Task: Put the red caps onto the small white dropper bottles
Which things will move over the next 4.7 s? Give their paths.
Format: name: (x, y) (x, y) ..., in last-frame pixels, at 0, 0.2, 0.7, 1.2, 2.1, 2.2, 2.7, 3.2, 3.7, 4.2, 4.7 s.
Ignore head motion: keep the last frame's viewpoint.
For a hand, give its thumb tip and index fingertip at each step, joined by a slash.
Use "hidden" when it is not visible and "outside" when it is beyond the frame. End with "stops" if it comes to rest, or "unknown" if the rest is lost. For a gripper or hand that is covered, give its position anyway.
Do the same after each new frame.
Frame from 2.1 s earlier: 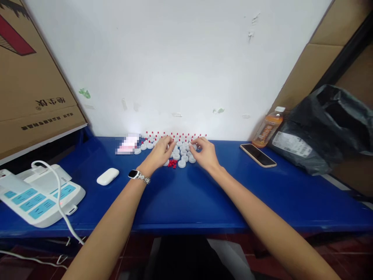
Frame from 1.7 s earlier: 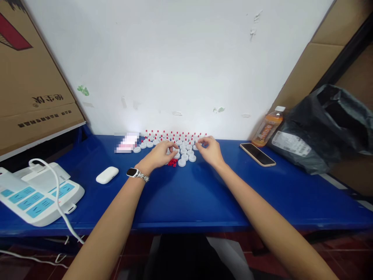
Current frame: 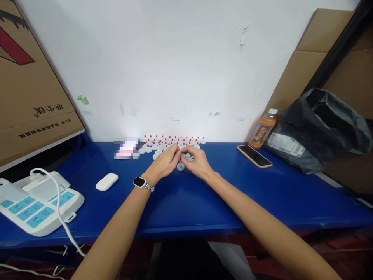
white dropper nozzle: (185, 155) (183, 156) (184, 157) (182, 155) (183, 151) (183, 152) (191, 153) (192, 149) (197, 159) (195, 159) hidden
small red cap: hidden hidden hidden hidden hidden hidden hidden hidden hidden (191, 141) (184, 146)
left hand: (180, 152)/(178, 157) (178, 153)/(176, 158) (180, 151)/(177, 158) (179, 148)/(176, 157) (182, 146)/(176, 156) (183, 145)/(176, 156) (168, 138)/(163, 149) (178, 163)/(177, 162) (182, 158)/(181, 160) (179, 156)/(178, 159) (178, 149)/(176, 152)
right hand: (182, 156)/(179, 155) (180, 157)/(178, 158) (179, 157)/(178, 158) (179, 158)/(180, 156) (182, 152)/(182, 155) (184, 148)/(186, 155) (188, 151)/(190, 156) (191, 148)/(192, 148) (196, 158)/(196, 158) (190, 144)/(192, 144) (185, 149)/(185, 149)

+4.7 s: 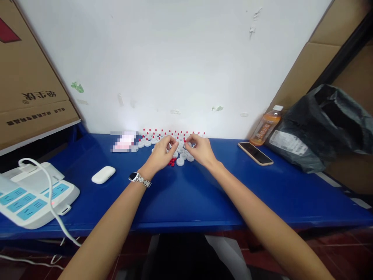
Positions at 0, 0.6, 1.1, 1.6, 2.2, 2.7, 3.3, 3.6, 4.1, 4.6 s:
white dropper nozzle: (188, 145) (184, 152) (190, 147) (193, 161) (191, 160) (191, 160) hidden hidden hidden hidden
white dropper nozzle: hidden hidden hidden hidden hidden (185, 139) (185, 153) (185, 152) (184, 151) (188, 157)
small red cap: (185, 141) (179, 148) (176, 153) (174, 157) hidden hidden hidden hidden hidden hidden
small red cap: hidden hidden hidden hidden hidden (184, 134) (181, 149) (180, 147) hidden hidden
left hand: (179, 143)/(177, 147) (179, 148)/(175, 154) (164, 133)/(161, 145) (177, 156)/(175, 155) (176, 152)/(175, 154) (177, 149)/(175, 153) (181, 148)/(179, 155) (181, 143)/(178, 154) (179, 142)/(176, 154) (186, 145)/(182, 157)
right hand: (186, 144)/(186, 143) (181, 155)/(179, 153) (191, 148)/(191, 148) (193, 160)/(194, 161) (190, 142)/(190, 142) (185, 137)/(185, 137) (182, 154)/(182, 153) (184, 151)/(181, 151) (182, 151)/(180, 151) (184, 153)/(187, 155)

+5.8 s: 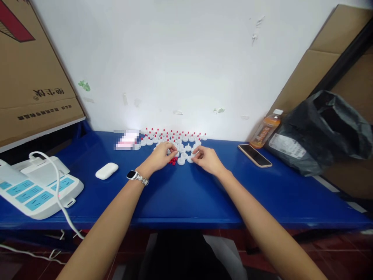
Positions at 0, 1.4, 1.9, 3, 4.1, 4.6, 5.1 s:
white dropper nozzle: hidden (185, 152) (191, 148) (186, 164) (186, 164) hidden hidden
white dropper nozzle: hidden hidden (167, 158) hidden (164, 158) (161, 166) (165, 163)
left hand: (178, 152)/(176, 154) (181, 150)/(178, 156) (168, 136)/(166, 147) (166, 172)/(167, 170) (165, 156)/(166, 156) (162, 164)/(162, 164) (169, 161)/(167, 162)
right hand: (193, 160)/(193, 156) (183, 154)/(182, 152) (189, 149)/(188, 149) (183, 160)/(184, 159) (185, 155)/(185, 156) (180, 164)/(180, 160) (179, 164)/(178, 160)

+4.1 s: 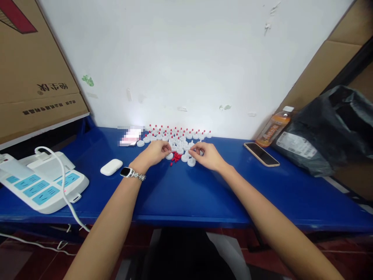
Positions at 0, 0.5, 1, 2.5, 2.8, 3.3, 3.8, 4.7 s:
white dropper nozzle: (169, 155) (166, 163) (170, 160) hidden hidden hidden hidden hidden
white dropper nozzle: hidden hidden hidden (193, 157) (197, 155) (202, 146) hidden hidden
white dropper nozzle: hidden hidden hidden hidden hidden hidden (203, 137) (196, 151)
left hand: (170, 153)/(171, 153) (167, 161)/(167, 161) (173, 158)/(171, 159) (185, 155)/(183, 153) (188, 155)/(189, 157) (197, 147)/(196, 147) (195, 143)/(194, 144) (195, 147)/(192, 153)
right hand: (191, 152)/(190, 154) (185, 161)/(185, 157) (184, 161)/(183, 157) (194, 157)/(193, 155) (198, 154)/(198, 151) (201, 146)/(204, 144) (203, 133)/(204, 133) (195, 138)/(192, 141)

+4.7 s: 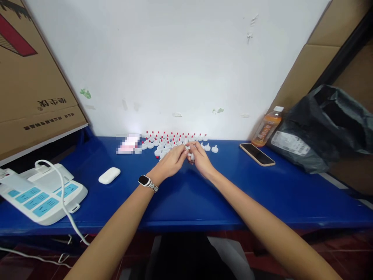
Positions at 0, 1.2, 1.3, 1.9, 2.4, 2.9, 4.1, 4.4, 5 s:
white dropper nozzle: hidden hidden hidden hidden (191, 139) (185, 156) (181, 164) stops
small red cap: hidden hidden hidden hidden (190, 134) (181, 153) (170, 151) hidden hidden
left hand: (189, 152)/(187, 158) (177, 163)/(177, 162) (176, 163)/(177, 162) (179, 154)/(178, 156) (178, 149)/(177, 150) (182, 153)/(179, 159) (169, 153)/(170, 151) (174, 153)/(174, 154) (187, 141)/(187, 143)
right hand: (189, 143)/(187, 146) (184, 158)/(184, 158) (184, 159)/(183, 160) (193, 147)/(192, 147) (192, 135)/(192, 136) (181, 158)/(182, 158) (182, 164)/(182, 163) (186, 159)/(185, 155) (201, 136)/(202, 135)

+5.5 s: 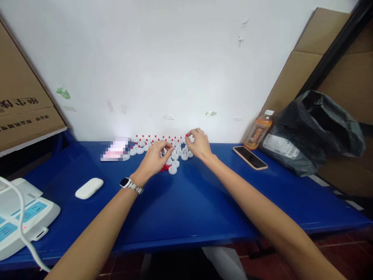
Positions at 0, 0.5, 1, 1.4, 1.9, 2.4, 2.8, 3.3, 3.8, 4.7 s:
white dropper nozzle: (190, 139) (180, 161) (183, 157) (181, 163) (178, 169) stops
white dropper nozzle: hidden hidden hidden hidden hidden hidden (177, 144) (177, 151) (175, 159) (185, 154)
small red cap: (186, 136) (176, 158) (168, 159) (162, 159) hidden hidden hidden hidden hidden hidden
left hand: (174, 149)/(173, 151) (177, 158)/(174, 164) (164, 144)/(162, 156) (164, 160)/(163, 160) (167, 159)/(167, 160) (170, 157)/(170, 159) (169, 157)/(168, 160) (170, 153)/(169, 157) (173, 154)/(169, 163) (170, 155)/(168, 159)
right hand: (187, 138)/(186, 137) (178, 163)/(177, 160) (184, 158)/(180, 156) (181, 163)/(182, 162) (179, 169)/(179, 166) (187, 144)/(186, 144) (178, 140)/(177, 141) (180, 145)/(174, 147) (174, 154)/(174, 153) (185, 154)/(186, 154)

